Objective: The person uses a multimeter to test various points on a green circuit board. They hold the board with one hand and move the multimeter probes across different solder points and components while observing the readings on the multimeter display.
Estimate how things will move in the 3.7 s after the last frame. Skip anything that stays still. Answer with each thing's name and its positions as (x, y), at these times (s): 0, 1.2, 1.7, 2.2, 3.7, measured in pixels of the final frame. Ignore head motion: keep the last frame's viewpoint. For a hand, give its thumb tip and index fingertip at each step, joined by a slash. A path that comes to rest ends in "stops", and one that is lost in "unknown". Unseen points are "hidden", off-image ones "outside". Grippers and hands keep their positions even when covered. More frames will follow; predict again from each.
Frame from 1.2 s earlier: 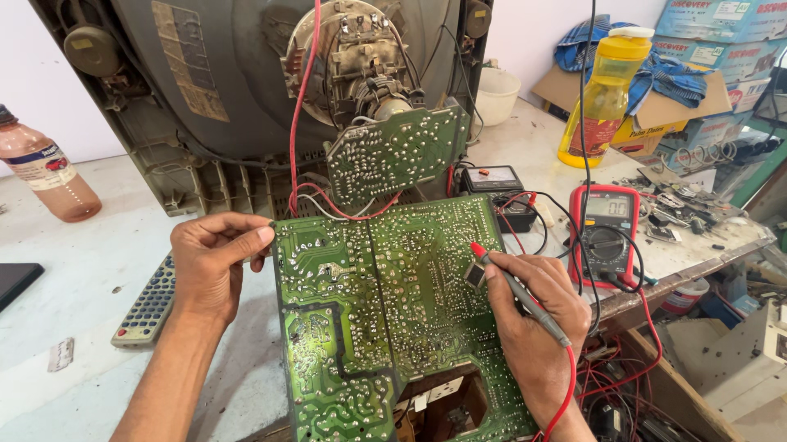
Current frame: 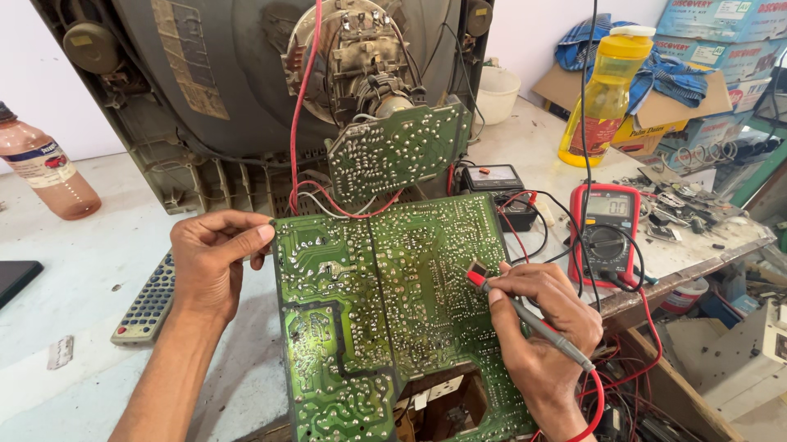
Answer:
red and grey multimeter probe: (529, 318) (530, 326) (530, 325) (531, 325) (511, 379)
right hand: (499, 287)/(496, 281) (499, 296)/(496, 292) (499, 296)/(496, 293) (499, 295)/(496, 290) (489, 350)/(486, 346)

